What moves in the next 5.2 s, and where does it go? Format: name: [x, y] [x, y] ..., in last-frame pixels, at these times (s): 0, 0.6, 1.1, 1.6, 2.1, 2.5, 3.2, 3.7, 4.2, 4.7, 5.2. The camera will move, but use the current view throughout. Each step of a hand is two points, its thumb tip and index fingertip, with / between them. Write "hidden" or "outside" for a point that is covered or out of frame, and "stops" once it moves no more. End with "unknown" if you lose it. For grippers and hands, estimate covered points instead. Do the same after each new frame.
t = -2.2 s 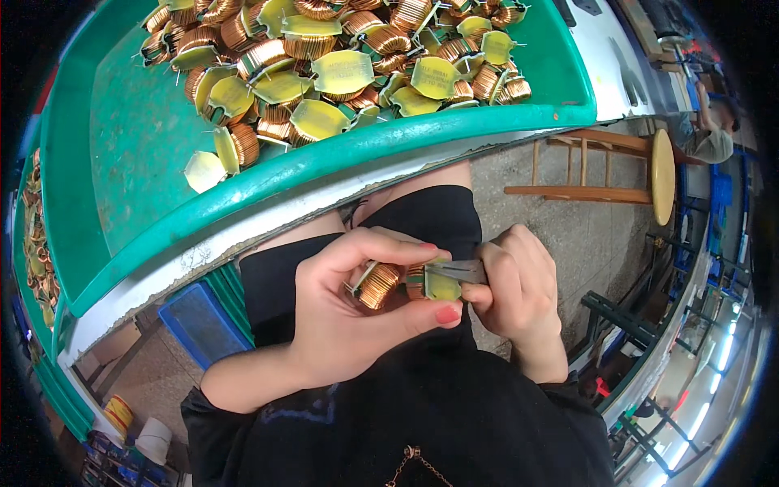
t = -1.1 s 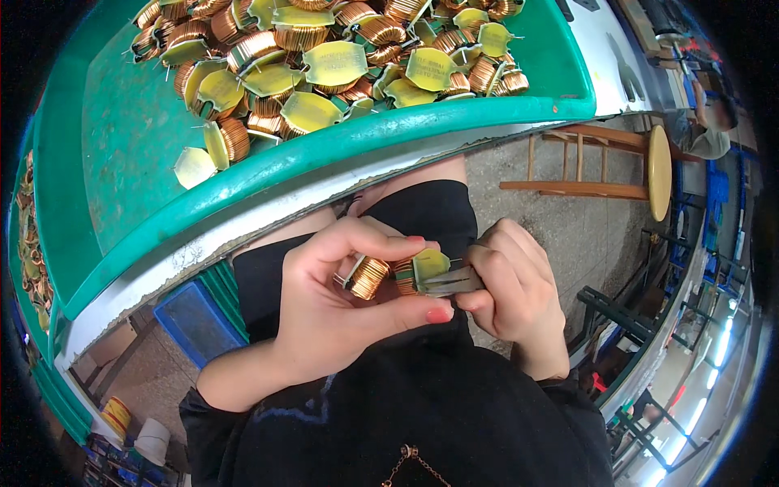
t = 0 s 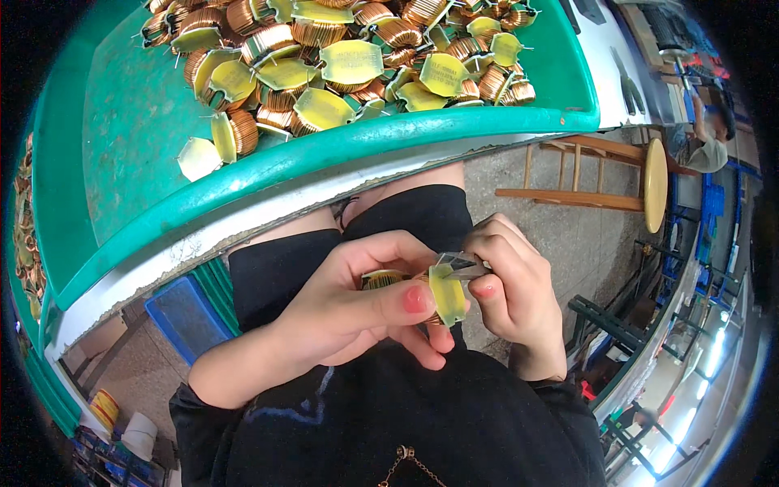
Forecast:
small pliers with green handles: [466, 264] [467, 271] [466, 264] [468, 262] [467, 252] [469, 256] [478, 253] [469, 250] [492, 248] [471, 254] [496, 290]
copper coil inductor with yellow base: [441, 295] [439, 299] [437, 290] [442, 287] [437, 274] [434, 278] [441, 273] [433, 270] [440, 279] [434, 273] [439, 276]
left hand: [433, 289]/[438, 270] [423, 285]/[441, 283] [423, 274]/[438, 279] [429, 275]/[440, 266] [449, 317]/[426, 231] [434, 319]/[408, 227] [447, 319]/[413, 250] [445, 320]/[415, 266] [442, 334]/[416, 266] [439, 329]/[412, 264] [446, 330]/[418, 264]
right hand: [455, 281]/[461, 257] [456, 286]/[463, 261] [459, 280]/[462, 260] [460, 273]/[472, 258] [459, 265]/[479, 258] [455, 266]/[477, 256] [462, 267]/[470, 251] [451, 265]/[469, 249] [477, 264]/[476, 246] [450, 264]/[468, 245] [477, 289]/[473, 263]

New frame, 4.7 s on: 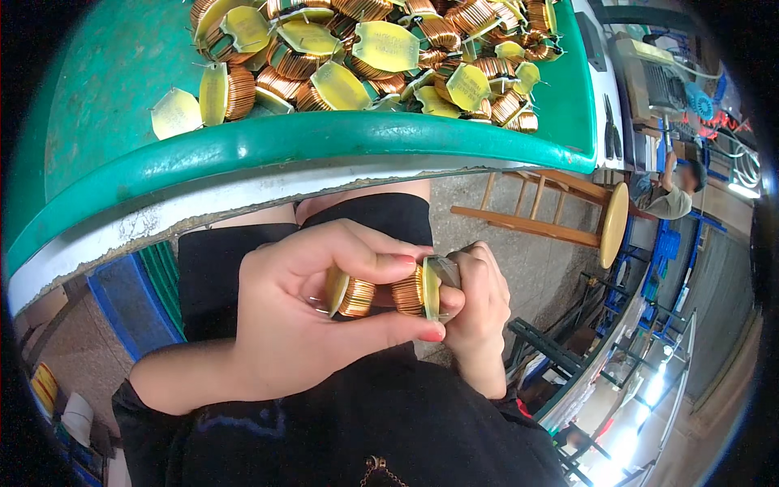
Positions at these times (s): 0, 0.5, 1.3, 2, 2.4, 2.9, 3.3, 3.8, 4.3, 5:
small pliers with green handles: [446, 272] [469, 311] [457, 321] [499, 325] [500, 265] [477, 257] [461, 263] [447, 257] [418, 254] [421, 254]
copper coil inductor with yellow base: [417, 290] [423, 293] [420, 301] [431, 320] [231, 392] hidden hidden hidden hidden hidden
copper coil inductor with yellow base: [351, 295] [357, 292] [356, 302] [360, 322] hidden hidden hidden hidden hidden hidden
copper coil inductor with yellow base: [177, 114] [177, 114] [177, 114] [177, 114] [177, 114] [177, 114] [177, 114] [177, 114] [177, 114] [203, 111]
left hand: [413, 347]/[401, 278] [419, 349]/[408, 279] [413, 347]/[407, 285] [422, 354]/[424, 301] unknown
right hand: [425, 280]/[441, 262] [453, 308]/[445, 281] [438, 332]/[436, 298] [485, 337]/[454, 297] [508, 285]/[474, 273] [476, 275]/[443, 262] [454, 276]/[435, 256] [432, 268]/[426, 248] [407, 266]/[410, 246] [409, 269]/[414, 249]

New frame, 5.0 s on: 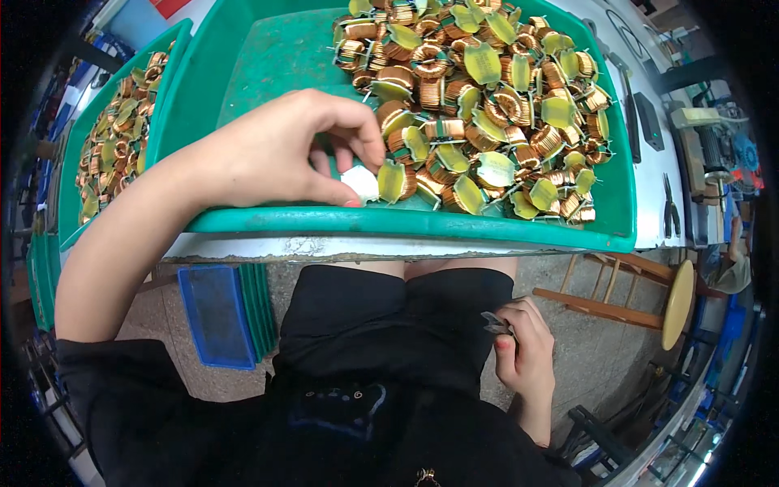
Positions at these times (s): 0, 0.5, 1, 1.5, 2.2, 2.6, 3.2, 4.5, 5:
small pliers with green handles: [499, 324] [502, 317] [548, 318] [507, 362] [480, 329] [472, 330] [467, 332] [504, 312] [495, 313]
copper coil inductor with yellow base: [360, 185] [342, 179] [212, 150] [437, 350] [431, 316] [445, 334] [446, 342] [468, 311] [468, 308]
left hand: [343, 202]/[361, 166] [321, 184]/[355, 135] [205, 203]/[232, 86] [405, 374]/[433, 291] [422, 369]/[422, 285] [427, 379]/[423, 314] [427, 388]/[428, 318] [445, 315]/[469, 274] [447, 309]/[472, 282]
right hand: [487, 335]/[494, 319] [493, 328]/[497, 314] [562, 340]/[527, 329] [506, 385]/[475, 349] [467, 345]/[479, 322] [459, 347]/[470, 327] [460, 344]/[478, 336] [496, 324]/[503, 308] [480, 323]/[494, 302]

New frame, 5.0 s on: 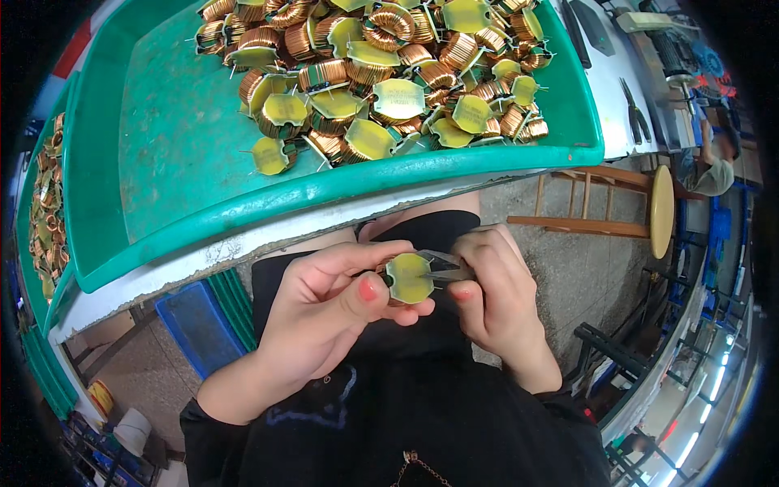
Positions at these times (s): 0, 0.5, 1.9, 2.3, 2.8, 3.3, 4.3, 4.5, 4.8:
small pliers with green handles: [453, 268] [442, 284] [460, 281] [444, 293] [451, 283] [473, 263] [460, 267] stops
copper coil inductor with yellow base: [408, 278] [417, 298] [413, 268] [419, 281] [425, 274] [414, 280] [424, 286] stops
left hand: [378, 287]/[409, 242] [391, 298]/[421, 264] [412, 306]/[396, 239] [416, 322]/[412, 262] [420, 313]/[417, 253] [387, 285]/[420, 255] [399, 280]/[430, 267] [407, 291]/[432, 265] [428, 331]/[413, 252]
right hand: [439, 283]/[450, 255] [433, 295]/[447, 267] [450, 293]/[463, 267] [434, 302]/[455, 271] [443, 291]/[464, 273] [473, 280]/[476, 272] [462, 285]/[473, 278] [461, 284]/[474, 277] [455, 284]/[470, 276]

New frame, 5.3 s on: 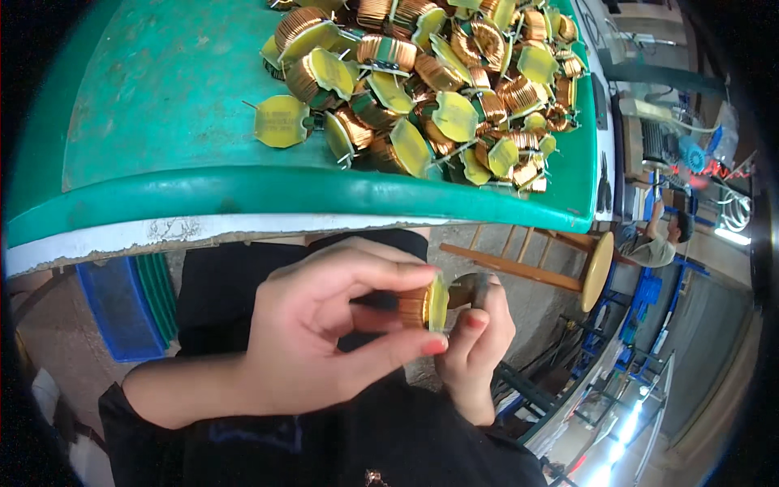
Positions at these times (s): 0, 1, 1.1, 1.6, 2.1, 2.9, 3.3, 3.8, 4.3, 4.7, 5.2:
small pliers with green handles: [480, 290] [472, 281] [460, 283] [445, 279] [460, 334] [492, 345] [507, 350] [454, 343] [476, 345] [457, 343] [489, 317]
copper coil inductor with yellow base: [425, 304] [426, 295] [425, 298] [414, 295] [425, 301] [425, 328] [438, 329] [425, 319] [432, 322] [426, 320] [448, 346]
left hand: [413, 345]/[425, 267] [422, 360]/[429, 274] [420, 359]/[427, 275] [408, 353]/[412, 274] [421, 362]/[418, 278] [414, 379]/[420, 314] [431, 386]/[435, 313] [419, 370]/[425, 302] [422, 370]/[428, 300] [416, 374]/[421, 307] [435, 390]/[443, 331]
right hand: [443, 302]/[446, 289] [446, 298]/[446, 285] [437, 298]/[442, 284] [419, 288]/[439, 279] [441, 340]/[438, 297] [437, 360]/[445, 320] [474, 365]/[458, 319] [428, 351]/[442, 315] [443, 352]/[447, 312] [426, 355]/[443, 316] [464, 334]/[456, 293]

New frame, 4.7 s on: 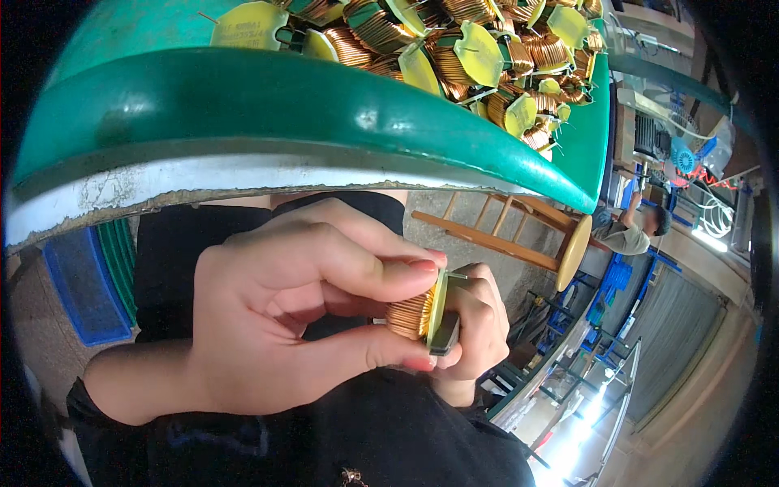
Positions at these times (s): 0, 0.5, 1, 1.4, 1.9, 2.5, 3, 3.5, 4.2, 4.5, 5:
small pliers with green handles: [447, 334] [485, 305] [462, 279] [523, 285] [449, 264] [400, 244] [377, 237] [376, 238] [375, 239] [442, 341] [475, 353]
copper coil inductor with yellow base: [417, 312] [446, 346] [435, 319] [491, 405] hidden [143, 5] outside [207, 7] hidden [174, 163] [342, 361]
copper coil inductor with yellow base: [251, 28] [251, 28] [251, 28] [251, 28] [251, 28] [251, 28] [280, 68] [272, 79] [123, 28] hidden [389, 405]
left hand: [403, 373]/[416, 299] [427, 394]/[446, 333] [418, 362]/[426, 303] [456, 463]/[577, 254] unknown
right hand: [413, 350]/[429, 300] [459, 327]/[444, 274] [432, 294]/[432, 261] [546, 311]/[483, 282] [449, 280]/[424, 267] [394, 265]/[399, 247] [377, 258]/[384, 237] unknown

